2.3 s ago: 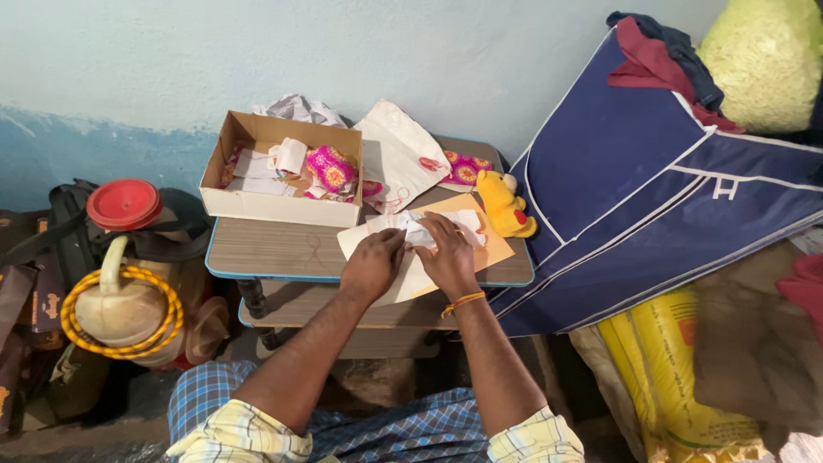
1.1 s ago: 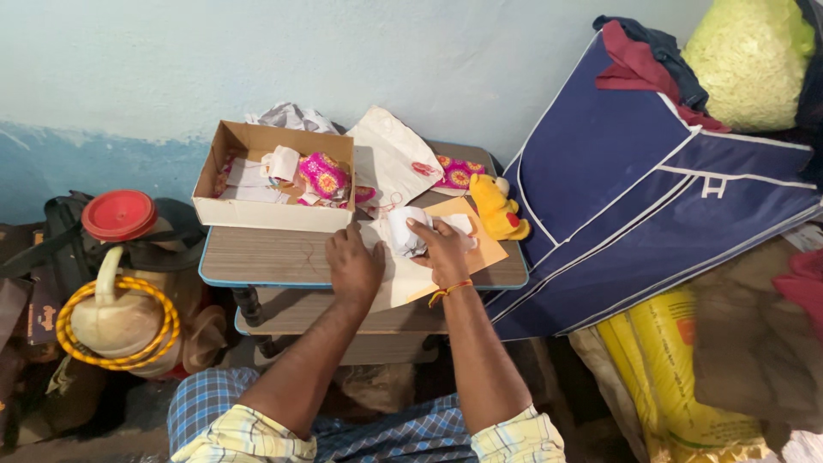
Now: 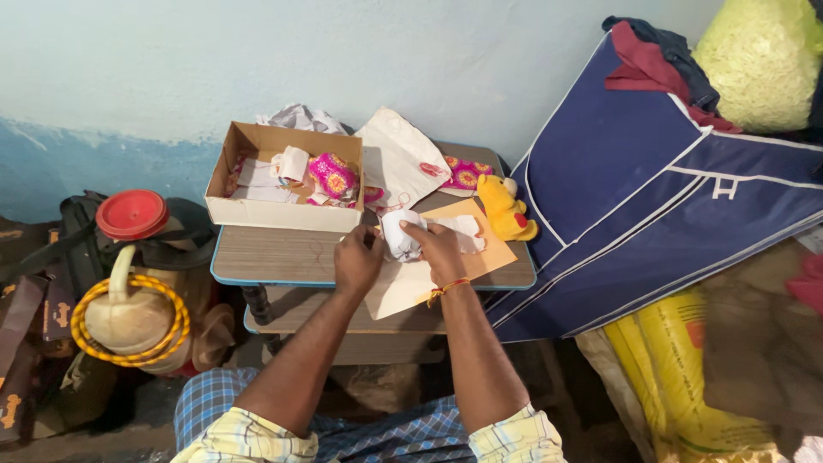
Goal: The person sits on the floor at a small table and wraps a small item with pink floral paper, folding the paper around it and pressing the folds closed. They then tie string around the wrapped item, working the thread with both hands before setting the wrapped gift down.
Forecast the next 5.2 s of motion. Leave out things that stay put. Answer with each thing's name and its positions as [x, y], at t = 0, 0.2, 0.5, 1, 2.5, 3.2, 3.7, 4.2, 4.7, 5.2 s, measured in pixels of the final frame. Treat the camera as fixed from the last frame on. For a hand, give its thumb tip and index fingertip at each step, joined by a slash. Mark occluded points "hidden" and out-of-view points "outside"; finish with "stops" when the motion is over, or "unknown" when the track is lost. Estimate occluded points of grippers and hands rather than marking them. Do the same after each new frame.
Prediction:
pink floral wrapper with white backing: [437, 234] [438, 232] [437, 232] [432, 229] [427, 217] [428, 220] [424, 221] [425, 220] [426, 221] [420, 224]
left hand: [380, 236]/[376, 233] [382, 236]/[376, 234] [382, 233]/[377, 234] [383, 233]/[388, 230] [415, 252]/[404, 217] stops
right hand: [405, 224]/[408, 229] [404, 222]/[406, 229] [403, 222]/[424, 219] [408, 221]/[422, 216] [417, 221]/[418, 222] [421, 255]/[418, 221] [417, 251]/[417, 223] [438, 242]/[435, 220] [446, 220]/[467, 216] [434, 219]/[441, 223]

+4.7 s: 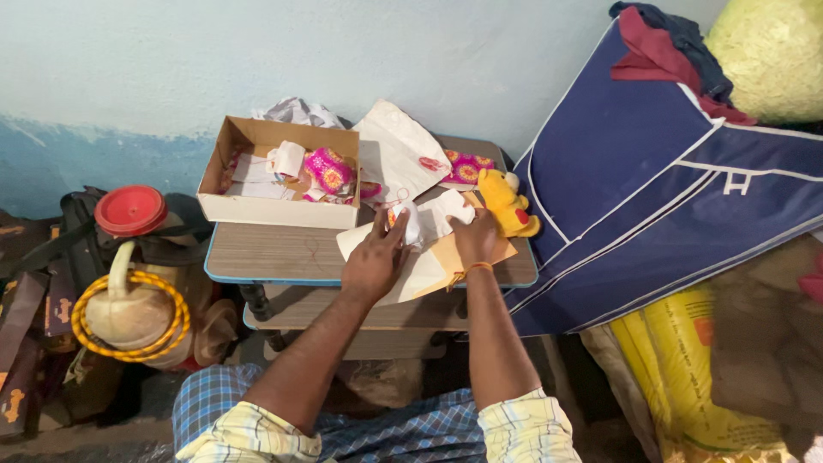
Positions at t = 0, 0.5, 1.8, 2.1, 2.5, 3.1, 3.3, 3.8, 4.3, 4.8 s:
pink floral wrapper with white backing: [427, 216] [420, 220] [409, 221] [411, 222] [406, 219] [411, 237] [410, 235] stops
left hand: [408, 249]/[405, 210] [409, 249]/[406, 209] [404, 253]/[406, 215] [406, 259]/[396, 202] [403, 234]/[377, 192] [404, 243]/[412, 210] [401, 237]/[407, 216] [396, 244]/[400, 234] [394, 248]/[401, 240] [404, 244]/[404, 239]
right hand: [447, 215]/[469, 211] [435, 214]/[441, 219] [402, 240]/[417, 210] [407, 236]/[414, 211] [407, 238]/[415, 215] [419, 246]/[411, 220] [416, 244]/[406, 218] [412, 251]/[408, 231] [415, 252]/[410, 237] [416, 253]/[410, 242]

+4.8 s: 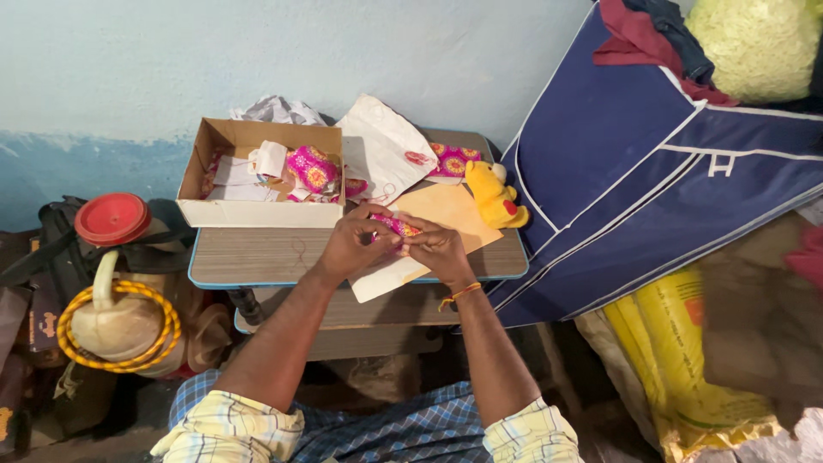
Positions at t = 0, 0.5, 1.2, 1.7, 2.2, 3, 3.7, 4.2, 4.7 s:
red thread with needle: [415, 157] [415, 157] [415, 157] [415, 157] [415, 157] [420, 159] [431, 181] [428, 181] [434, 231]
left hand: [394, 241]/[394, 236] [395, 242]/[388, 218] [403, 253]/[382, 211] [411, 257]/[392, 219] [401, 247]/[389, 213] [405, 250]/[391, 213] [405, 247]/[390, 209] [404, 244]/[390, 209] [395, 243]/[385, 213]
right hand: [407, 249]/[400, 238] [403, 242]/[403, 217] [410, 244]/[409, 217] [420, 239]/[423, 209] [455, 176]/[453, 171] [434, 149]/[433, 150] [445, 130]/[449, 126] [460, 167]/[457, 170] [461, 187]/[458, 181]

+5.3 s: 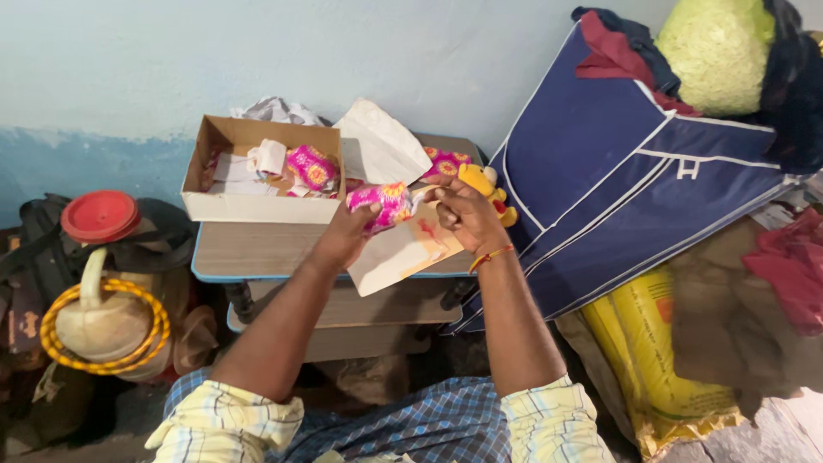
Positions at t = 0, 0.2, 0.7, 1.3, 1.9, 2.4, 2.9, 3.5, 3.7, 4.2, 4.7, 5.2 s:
pink floral wrapper with white backing: [382, 206] [392, 210] [362, 203] [367, 208] [387, 218] [390, 229] [393, 237] [396, 239] [394, 238] [387, 238] [390, 240] [397, 219]
red thread with needle: [428, 231] [427, 244] [425, 246] [437, 241] [418, 250] [422, 259] [420, 263] [424, 258] [425, 254] [425, 244] [413, 254] [424, 248]
left hand: [379, 203]/[385, 187] [379, 201]/[397, 193] [333, 194]/[371, 182] [367, 215]/[361, 189] [392, 235]/[383, 203] [398, 238]/[393, 213] [399, 239]/[396, 223] [404, 254]/[397, 228] [402, 249]/[395, 226] [388, 237]/[379, 223] [390, 236]/[387, 223] [397, 240]/[391, 201]
right hand: [439, 194]/[430, 182] [434, 189]/[426, 178] [447, 183]/[437, 172] [443, 182]/[433, 173] [408, 215]/[404, 209] [409, 225]/[404, 222] [411, 231]/[410, 225] [417, 219]/[409, 213] [414, 217]/[405, 211] [407, 260]/[391, 208] [411, 250]/[400, 221] [405, 237]/[397, 209]

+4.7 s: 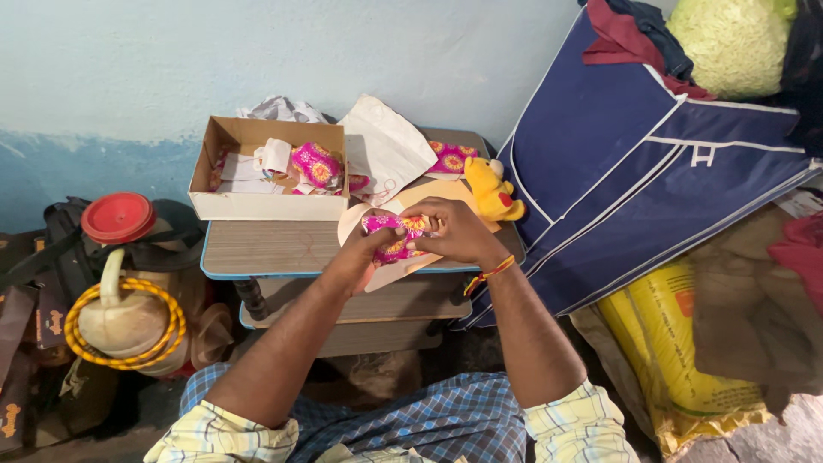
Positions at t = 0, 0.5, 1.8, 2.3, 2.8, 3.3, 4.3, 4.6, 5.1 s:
pink floral wrapper with white backing: [396, 235] [403, 215] [395, 226] [399, 228] [392, 225] stops
left hand: [396, 232]/[393, 219] [403, 235]/[397, 197] [394, 243]/[390, 231] [392, 243]/[390, 232] [394, 244]/[393, 236] [394, 243]/[392, 235] [393, 244]/[390, 220] stops
right hand: [417, 245]/[405, 217] [411, 232]/[403, 205] [405, 238]/[395, 222] [419, 233]/[414, 227] [408, 229]/[406, 226] [399, 227]/[400, 226] [400, 228]/[400, 224] stops

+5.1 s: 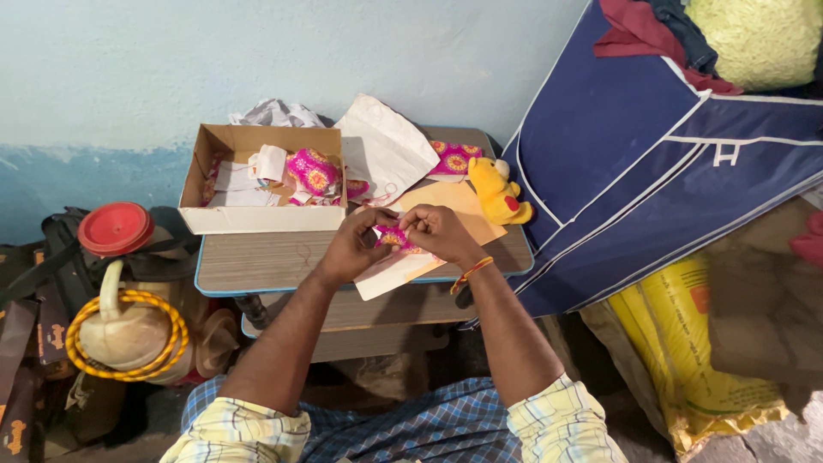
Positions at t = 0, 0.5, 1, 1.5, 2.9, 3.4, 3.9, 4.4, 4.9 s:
red thread with needle: [414, 251] [412, 252] [411, 251] [406, 250] [401, 247] [400, 249] [406, 251] [423, 241] [430, 245]
left hand: [394, 251]/[394, 227] [394, 254]/[393, 229] [395, 244]/[387, 211] [396, 242]/[392, 217] [389, 234]/[394, 218] [394, 243]/[396, 218] [396, 248]/[392, 213] [398, 249]/[393, 216] [401, 255]/[396, 215]
right hand: [407, 236]/[404, 231] [401, 234]/[405, 232] [399, 234]/[403, 232] [404, 255]/[401, 225] [402, 246]/[398, 222] [404, 243]/[398, 220] [405, 244]/[401, 219] [433, 234]/[430, 231] [413, 210]/[410, 207]

